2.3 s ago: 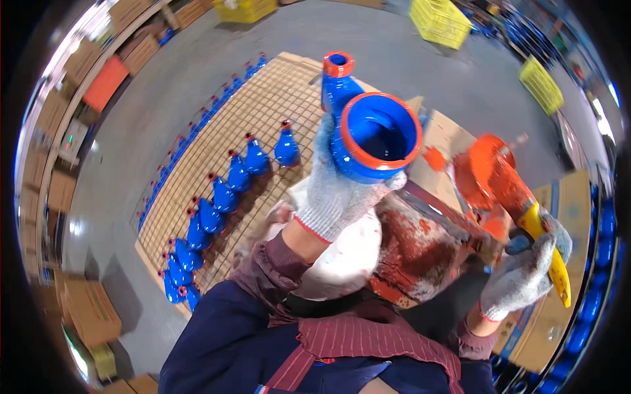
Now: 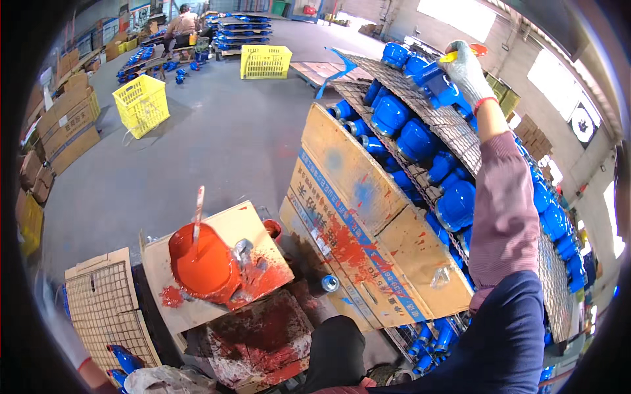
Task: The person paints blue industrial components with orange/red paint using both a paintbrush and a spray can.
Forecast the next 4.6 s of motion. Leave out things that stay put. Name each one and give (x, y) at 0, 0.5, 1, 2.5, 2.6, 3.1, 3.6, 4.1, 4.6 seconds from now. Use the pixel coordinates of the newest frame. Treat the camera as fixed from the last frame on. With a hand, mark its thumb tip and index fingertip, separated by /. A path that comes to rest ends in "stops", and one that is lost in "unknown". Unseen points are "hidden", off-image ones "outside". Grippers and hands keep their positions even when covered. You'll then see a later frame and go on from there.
yellow-handled paintbrush: (463, 53) outside outside outside outside (303, 383) (256, 389) (227, 272) (290, 257)
blue metal valve housing: (439, 85) outside outside outside outside outside outside outside outside
left hand: (46, 288)/(41, 271) outside/(197, 369) outside outside/(228, 392) outside outside outside outside/(144, 362) outside
right hand: (441, 62)/(447, 51) outside/(235, 384) outside/(254, 389) outside/(247, 390) outside outside/(314, 382) outside/(257, 393) (227, 271)/(227, 263) (299, 245)/(293, 249)

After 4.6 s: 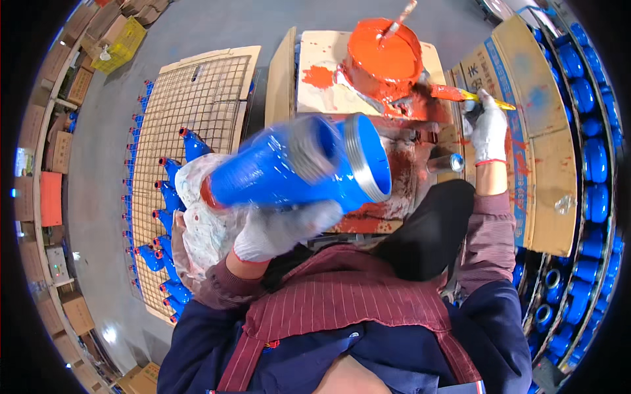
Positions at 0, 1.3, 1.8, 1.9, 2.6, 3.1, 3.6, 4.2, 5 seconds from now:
yellow-handled paintbrush: (467, 97) (504, 182) (455, 85) (444, 84) (473, 222) (505, 160) (481, 167) (464, 232) (437, 217)
blue metal valve housing: (301, 167) (402, 179) (355, 201) (357, 202) (404, 233) (402, 275) (356, 240) (332, 201) (314, 193)
left hand: (332, 203)/(316, 161) (349, 149)/(423, 152) (364, 228)/(343, 177) (366, 231)/(344, 178) (382, 216)/(415, 220) (379, 227)/(439, 246) (328, 218)/(372, 209) (300, 189)/(334, 177) (291, 171)/(342, 156)
right hand: (483, 90)/(474, 92) (515, 203)/(517, 192) (473, 60)/(461, 73) (459, 59)/(449, 71) (465, 245)/(477, 227) (534, 175)/(522, 160) (497, 163)/(487, 150) (475, 241)/(476, 210) (433, 196)/(414, 167)

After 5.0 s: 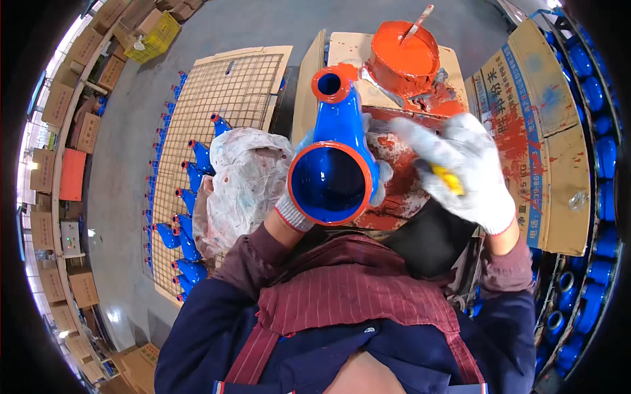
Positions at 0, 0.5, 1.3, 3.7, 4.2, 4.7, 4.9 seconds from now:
yellow-handled paintbrush: (444, 175) (419, 127) (293, 46) hidden hidden hidden hidden
blue metal valve housing: (333, 158) (293, 126) (154, 161) hidden hidden hidden hidden
left hand: (314, 134)/(361, 128) (266, 125)/(299, 124) (147, 177)/(160, 153) unknown
right hand: (440, 159)/(419, 122) (411, 119)/(377, 88) (294, 45)/(280, 33) unknown

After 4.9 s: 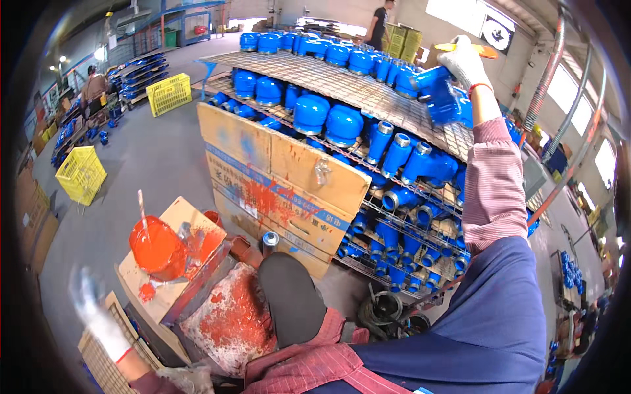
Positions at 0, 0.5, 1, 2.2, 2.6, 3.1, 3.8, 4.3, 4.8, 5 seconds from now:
yellow-handled paintbrush: (467, 49) (204, 158) (176, 233) (205, 278) (205, 293) (221, 267) (173, 232) (212, 213) (180, 287) (209, 289)
blue metal valve housing: (439, 94) (191, 261) (155, 341) (207, 336) (211, 325) (253, 352) (136, 370) (188, 328) (245, 350) (227, 335)
left hand: (82, 278)/(76, 267) (239, 286)/(174, 232) (140, 357)/(153, 332) (204, 355)/(176, 334) (200, 333)/(198, 331) (215, 369)/(228, 352) (105, 357)/(108, 319) (192, 343)/(157, 329) (229, 362)/(224, 355) (223, 344)/(183, 334)
right hand: (442, 52)/(452, 47) (155, 193)/(186, 151) (174, 232)/(174, 228) (195, 260)/(199, 265) (209, 297)/(204, 284) (229, 279)/(228, 261) (170, 228)/(174, 227) (213, 198)/(214, 204) (164, 272)/(173, 266) (208, 283)/(205, 276)

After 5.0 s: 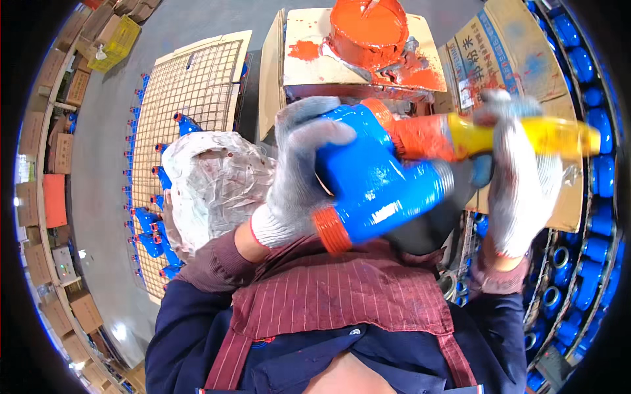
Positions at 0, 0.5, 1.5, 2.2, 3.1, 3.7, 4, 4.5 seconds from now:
yellow-handled paintbrush: (478, 136) (488, 131) (453, 128) (478, 89) (514, 191) (463, 242) (472, 224) (449, 128)
blue metal valve housing: (373, 177) (376, 112) (343, 165) (366, 214) (329, 272) (306, 226) (311, 176) (317, 150)
left hand: (369, 188)/(349, 132) (315, 93)/(388, 102) (355, 177)/(350, 158) (350, 169)/(397, 189) (310, 209)/(294, 169) (290, 187)/(299, 159) (305, 179)/(276, 129) (297, 130)/(316, 104)
right hand: (501, 135)/(485, 118) (498, 151)/(502, 140) (434, 125)/(439, 98) (503, 100)/(498, 88) (538, 199)/(533, 176) (443, 261)/(461, 238) (460, 239)/(473, 215) (464, 144)/(463, 111)

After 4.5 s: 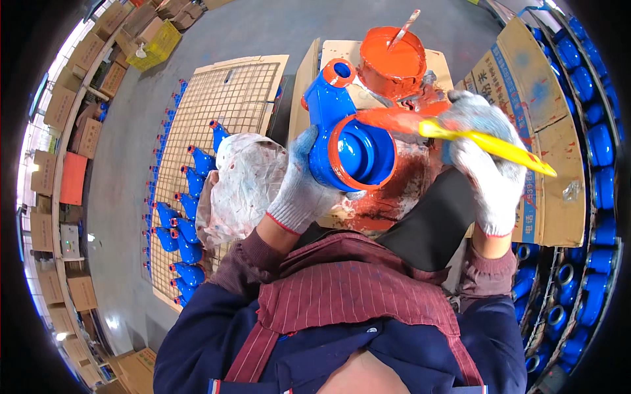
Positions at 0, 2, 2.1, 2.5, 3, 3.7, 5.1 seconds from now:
yellow-handled paintbrush: (444, 131) (585, 107) (599, 120) hidden hidden (470, 76) (460, 128)
blue metal valve housing: (345, 133) hidden hidden hidden hidden (177, 181) (177, 181)
blue metal valve housing: hidden hidden hidden hidden hidden (312, 123) (358, 157)
right hand: (455, 142)/(454, 118) (566, 118)/(568, 100) (585, 127)/(587, 109) unknown

